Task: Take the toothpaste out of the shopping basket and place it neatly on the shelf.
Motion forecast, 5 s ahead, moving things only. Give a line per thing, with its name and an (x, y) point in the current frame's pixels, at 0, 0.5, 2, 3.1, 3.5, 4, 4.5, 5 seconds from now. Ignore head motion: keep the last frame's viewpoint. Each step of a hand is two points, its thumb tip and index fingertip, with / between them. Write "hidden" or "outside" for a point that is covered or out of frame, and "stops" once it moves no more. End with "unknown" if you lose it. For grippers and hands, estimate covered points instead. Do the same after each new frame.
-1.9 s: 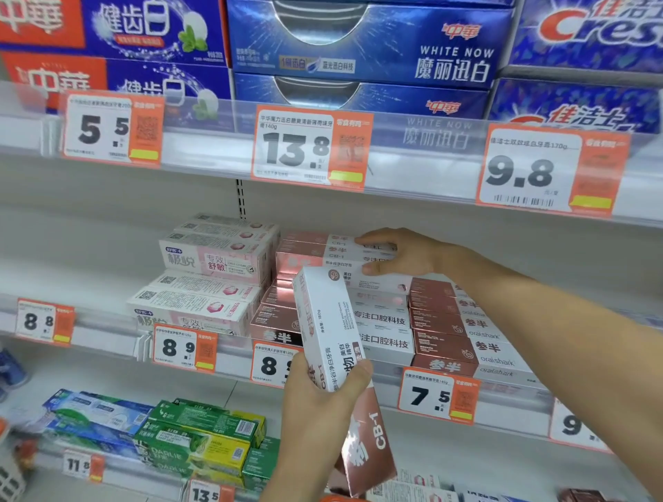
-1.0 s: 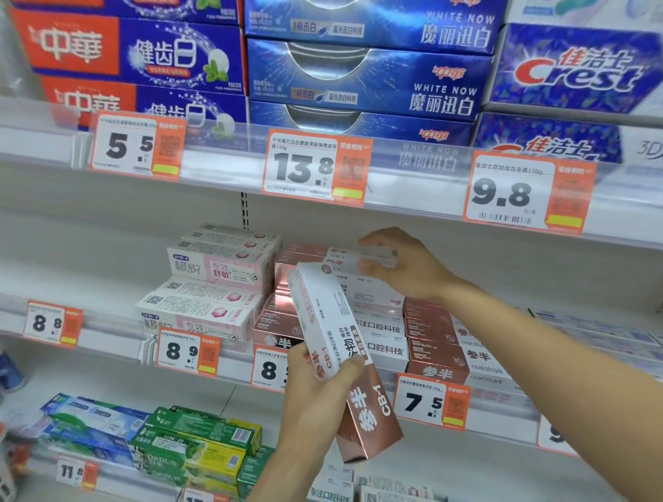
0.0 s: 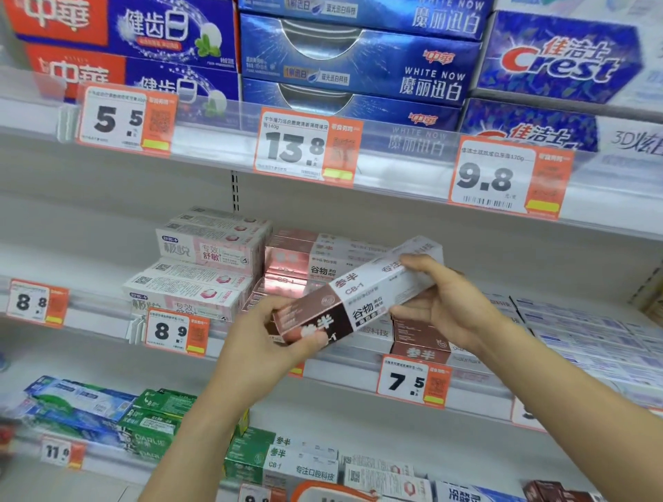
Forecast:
rose-gold and white CB-1 toothpaste box: (357, 292) (345, 304) (325, 285) (323, 277) stops
left hand: (324, 340)/(306, 309) (284, 286)/(267, 270) (321, 332)/(292, 275) (407, 457)/(399, 462) outside outside outside (379, 452)/(367, 457)
right hand: (398, 263)/(391, 266) (400, 310)/(393, 278) (344, 297)/(324, 242) (433, 477)/(435, 475) outside outside outside outside

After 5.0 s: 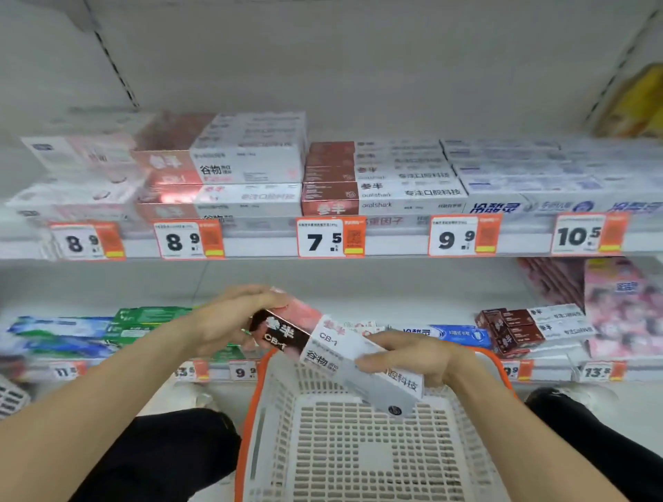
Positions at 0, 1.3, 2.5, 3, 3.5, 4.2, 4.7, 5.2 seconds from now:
rose-gold and white CB-1 toothpaste box: (337, 354) (201, 174) (209, 180) (212, 176) (214, 178) (207, 180) stops
left hand: (291, 299)/(294, 310) (151, 203)/(135, 180) (161, 198)/(134, 162) (209, 182)/(170, 131) (211, 182)/(181, 145) (282, 195)/(259, 152) (285, 207)/(260, 158) (260, 215)/(251, 146)
right hand: (356, 378)/(344, 367) (257, 203)/(238, 144) (255, 208)/(237, 145) (208, 149)/(229, 120) (205, 128)/(228, 103) (342, 216)/(351, 168) (354, 208)/(363, 165) (364, 193)/(351, 167)

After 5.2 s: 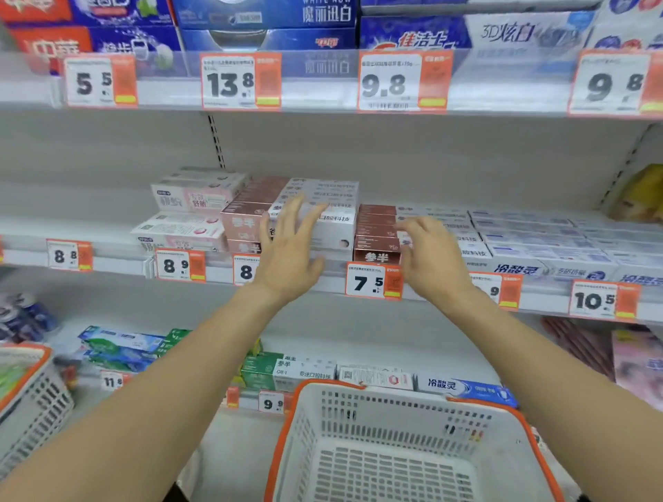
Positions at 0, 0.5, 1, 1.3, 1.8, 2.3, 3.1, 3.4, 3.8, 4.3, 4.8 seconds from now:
bunch of pink and white toothpaste boxes: (199, 190) (199, 192) (224, 196) (229, 201) (220, 218) (218, 218) (221, 218) (225, 217) (236, 214) (239, 216) (246, 204)
left hand: (322, 258)/(324, 206) (196, 232)/(177, 210) (182, 242)/(148, 206) (169, 242)/(139, 200) (162, 236)/(156, 211) (159, 235)/(154, 209) (156, 242)/(158, 210) (155, 237)/(158, 205) (158, 237)/(157, 202) (161, 239)/(167, 205) (54, 272)/(60, 251)
right hand: (406, 248)/(396, 227) (210, 204)/(204, 176) (200, 211)/(197, 168) (202, 209)/(190, 167) (174, 228)/(176, 180) (168, 230)/(172, 181) (202, 244)/(180, 188) (201, 246)/(179, 186) (208, 246)/(186, 186) (212, 246)/(191, 187) (85, 290)/(86, 273)

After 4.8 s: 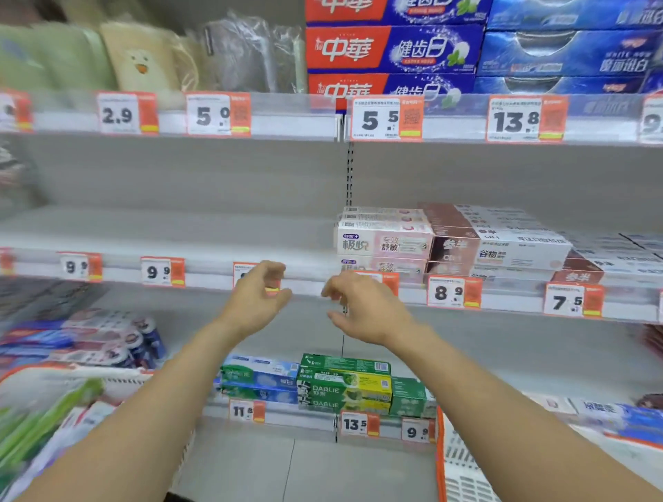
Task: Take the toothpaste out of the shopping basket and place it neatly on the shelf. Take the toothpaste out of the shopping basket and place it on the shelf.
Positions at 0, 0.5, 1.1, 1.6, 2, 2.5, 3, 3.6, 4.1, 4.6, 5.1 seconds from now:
green Darlie toothpaste box: hidden (150, 439) (138, 454) (117, 488) (114, 477) (50, 354) (79, 298) (151, 233) (127, 238) (127, 238) (172, 251)
green Darlie toothpaste box: hidden (131, 432) (122, 440) (112, 448) (104, 449) (42, 346) (55, 286) (74, 260) (72, 247) (126, 189) (177, 235)
left hand: (287, 292)/(284, 273) (151, 463)/(142, 458) (127, 491)/(103, 468) (106, 500)/(99, 473) (104, 484)/(92, 471) (1, 411)/(44, 378) (83, 314)/(100, 297) (100, 280)/(97, 275) (103, 274)/(95, 262) (82, 254)/(76, 237) (147, 240)/(151, 229)
right hand: (331, 310)/(324, 293) (188, 449)/(190, 433) (132, 474)/(151, 399) (121, 446)/(148, 421) (132, 432)/(164, 401) (78, 304)/(93, 294) (86, 264)/(100, 259) (169, 246)/(163, 228) (74, 262)/(94, 243) (144, 202)/(137, 185) (187, 241)/(182, 233)

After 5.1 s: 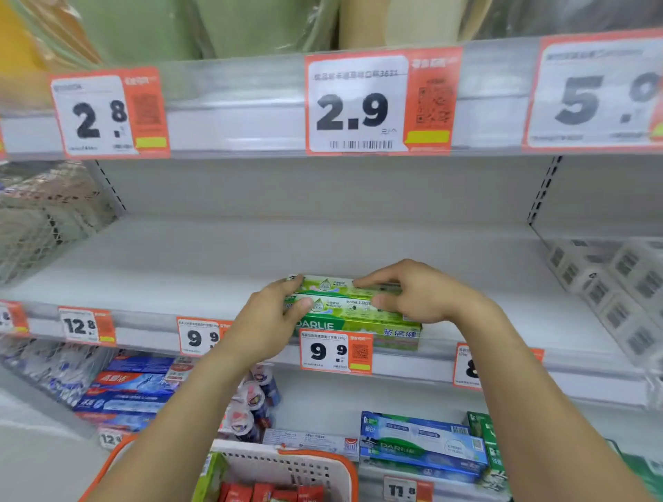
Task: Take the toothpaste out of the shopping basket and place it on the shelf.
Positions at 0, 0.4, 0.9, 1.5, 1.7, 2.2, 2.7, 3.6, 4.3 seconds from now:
left hand: (309, 297)/(300, 272) (320, 297)/(306, 276) (493, 275)/(475, 244) outside/(602, 270) outside/(601, 270) outside/(579, 260) outside/(602, 268) outside outside
right hand: (370, 298)/(352, 282) (383, 298)/(367, 283) (549, 259)/(545, 239) (661, 271)/(653, 235) (661, 271)/(652, 234) (661, 272)/(653, 233) (659, 274)/(652, 234) outside outside

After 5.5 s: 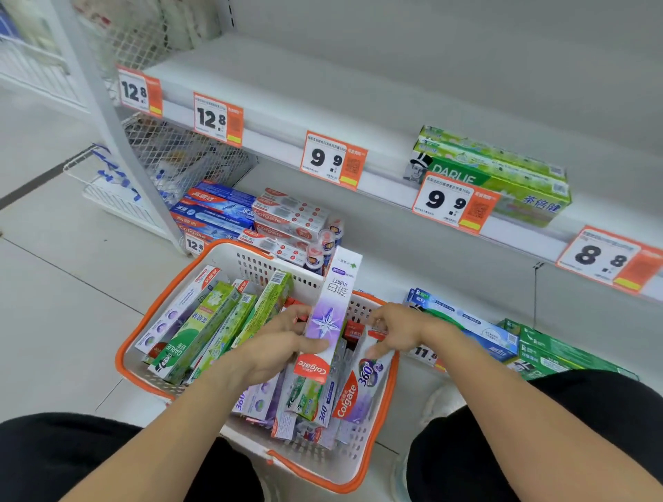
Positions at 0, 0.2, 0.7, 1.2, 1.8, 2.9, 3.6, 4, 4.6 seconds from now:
Colgate 360 toothpaste box: (362, 379) (361, 367) (386, 260) (343, 139) (247, 103) (222, 108) (222, 108) hidden hidden
purple Colgate toothpaste box with a star: (327, 319) (322, 307) (289, 252) (203, 145) (161, 133) (441, 128) outside outside outside
left hand: (324, 352)/(322, 320) (332, 332)/(318, 308) (313, 283)/(300, 263) (235, 176)/(210, 165) (206, 160)/(171, 149) (335, 128)/(334, 116) (628, 164)/(607, 102) (617, 146)/(631, 107) (598, 210)/(547, 161)
right hand: (364, 355)/(365, 322) (367, 335)/(371, 316) (440, 234)/(432, 224) (397, 116)/(399, 113) (249, 111)/(269, 97) (504, 152)/(464, 152) outside outside outside

